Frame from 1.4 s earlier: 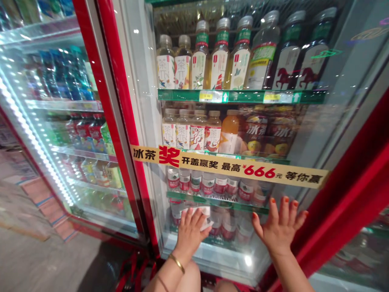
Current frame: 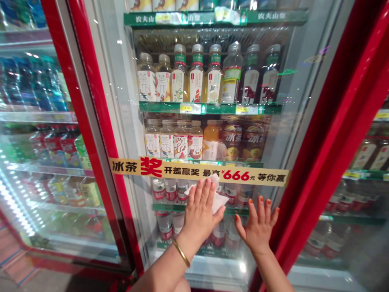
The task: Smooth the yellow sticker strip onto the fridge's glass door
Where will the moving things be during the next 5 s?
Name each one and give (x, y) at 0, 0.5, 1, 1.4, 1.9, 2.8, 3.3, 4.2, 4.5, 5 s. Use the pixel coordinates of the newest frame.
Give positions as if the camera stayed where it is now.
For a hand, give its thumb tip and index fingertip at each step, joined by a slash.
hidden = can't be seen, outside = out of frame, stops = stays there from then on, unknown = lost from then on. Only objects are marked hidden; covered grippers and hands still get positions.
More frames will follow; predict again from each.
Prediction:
white tissue: (210, 193) (246, 190) (279, 191) (275, 196) (263, 176) (251, 205) (241, 180) (217, 143) (206, 132) (189, 102)
left hand: (221, 198)/(209, 177) (176, 209)/(183, 198) (173, 191)/(170, 176) (174, 190)/(171, 176) (165, 203)/(161, 193) (166, 202)/(162, 192) (165, 202)/(162, 192) (165, 203)/(161, 192) (162, 207)/(159, 196) (163, 210)/(159, 198)
right hand: (238, 214)/(251, 203) (218, 200)/(236, 179) (235, 194)/(266, 185) (234, 200)/(261, 189) (223, 188)/(250, 173) (220, 210)/(236, 198) (213, 195)/(226, 176) (192, 170)/(195, 144) (180, 161)/(179, 136) (162, 141)/(162, 112)

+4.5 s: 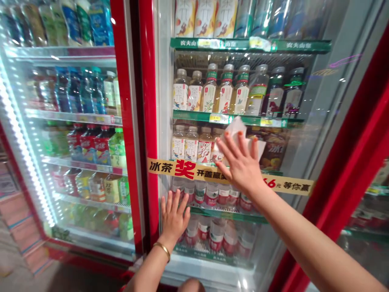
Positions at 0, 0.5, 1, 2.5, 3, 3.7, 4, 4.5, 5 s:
white tissue: (240, 140) (229, 115) (305, 126) (190, 126) (235, 131) (250, 185) (295, 204) (275, 210) (244, 211)
left hand: (186, 207)/(186, 195) (187, 210)/(187, 197) (185, 149)/(185, 127) (193, 150)/(176, 126) (195, 155)/(192, 132) (202, 155)/(203, 132) stops
right hand: (213, 165)/(215, 143) (199, 146)/(202, 121) (262, 132)/(289, 115) (192, 142)/(178, 129) (221, 153)/(218, 131) (231, 199)/(236, 179) (257, 208)/(277, 196) (245, 216)/(258, 202) (230, 221)/(232, 204)

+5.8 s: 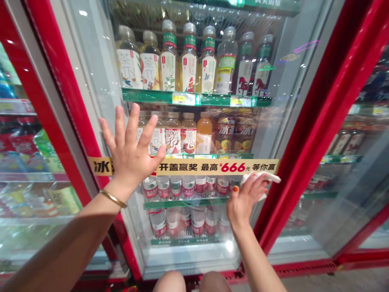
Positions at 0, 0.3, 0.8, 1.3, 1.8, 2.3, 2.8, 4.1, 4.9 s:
white tissue: (260, 182) (219, 210) (238, 204) (251, 202) (259, 194) (245, 187) (235, 177) (228, 215) (208, 207)
left hand: (163, 148)/(154, 119) (161, 146)/(154, 119) (160, 213)/(157, 201) (158, 215)/(154, 204) (159, 214)/(153, 203) (160, 214)/(154, 204) (159, 214)/(155, 203) (171, 215)/(160, 206) (175, 219)/(159, 205)
right hand: (228, 192)/(247, 179) (204, 217)/(200, 202) (219, 211)/(222, 197) (228, 205)/(240, 193) (230, 197)/(251, 187) (217, 192)/(237, 180) (208, 185)/(224, 169) (209, 219)/(214, 205) (195, 217)/(196, 201)

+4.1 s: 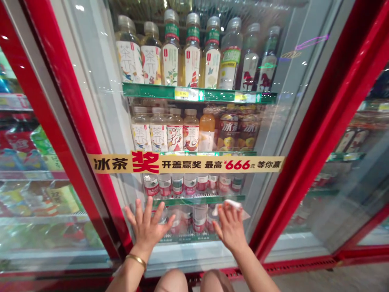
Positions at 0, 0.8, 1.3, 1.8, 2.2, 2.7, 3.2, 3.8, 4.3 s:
white tissue: (231, 211) (210, 203) (198, 203) (212, 208) (216, 191) (208, 192) (213, 188) (254, 178) (274, 169)
right hand: (212, 215)/(217, 202) (197, 213)/(199, 197) (187, 218)/(184, 201) (198, 218)/(195, 204) (197, 205)/(199, 186) (191, 206)/(188, 188) (196, 201)/(199, 182) (226, 183)/(241, 167) (244, 180)/(271, 165)

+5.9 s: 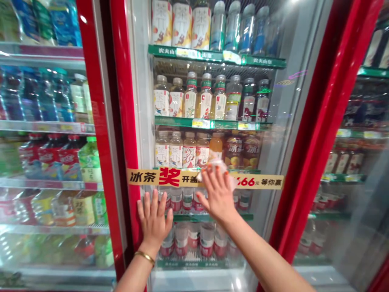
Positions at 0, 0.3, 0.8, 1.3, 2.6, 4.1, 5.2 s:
white tissue: (216, 173) (191, 167) (146, 178) (211, 198) (234, 194) (210, 196) (269, 196)
left hand: (169, 206)/(165, 193) (168, 210)/(157, 197) (165, 217)/(150, 207) (173, 209)/(169, 195) (173, 208)/(169, 196) (172, 209)/(169, 197) (195, 214)/(199, 203)
right hand: (201, 193)/(207, 171) (177, 190)/(176, 168) (148, 196)/(135, 183) (200, 207)/(203, 190) (209, 202)/(223, 186) (187, 213)/(197, 190) (236, 201)/(256, 189)

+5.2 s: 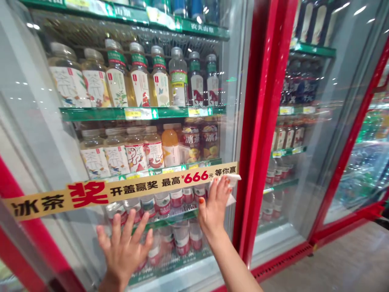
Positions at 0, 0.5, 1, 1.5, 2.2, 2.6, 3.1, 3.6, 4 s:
white tissue: (226, 187) (211, 146) (173, 119) (130, 86) (80, 134) (12, 112) (50, 150) (122, 196) (120, 203)
left hand: (151, 227)/(148, 216) (100, 234)/(84, 223) (104, 182)/(87, 161) (98, 185)/(55, 165) (53, 184)/outside (80, 131)/(2, 89) (114, 170)/(43, 139) (139, 211)/(112, 191) (145, 214)/(113, 197)
right hand: (196, 200)/(212, 182) (183, 168)/(197, 143) (151, 149)/(148, 112) (115, 127)/(106, 87) (63, 182)/(33, 133) (189, 146)/(185, 115) (196, 171)/(200, 150) (195, 173)/(199, 151) (195, 176)/(199, 155)

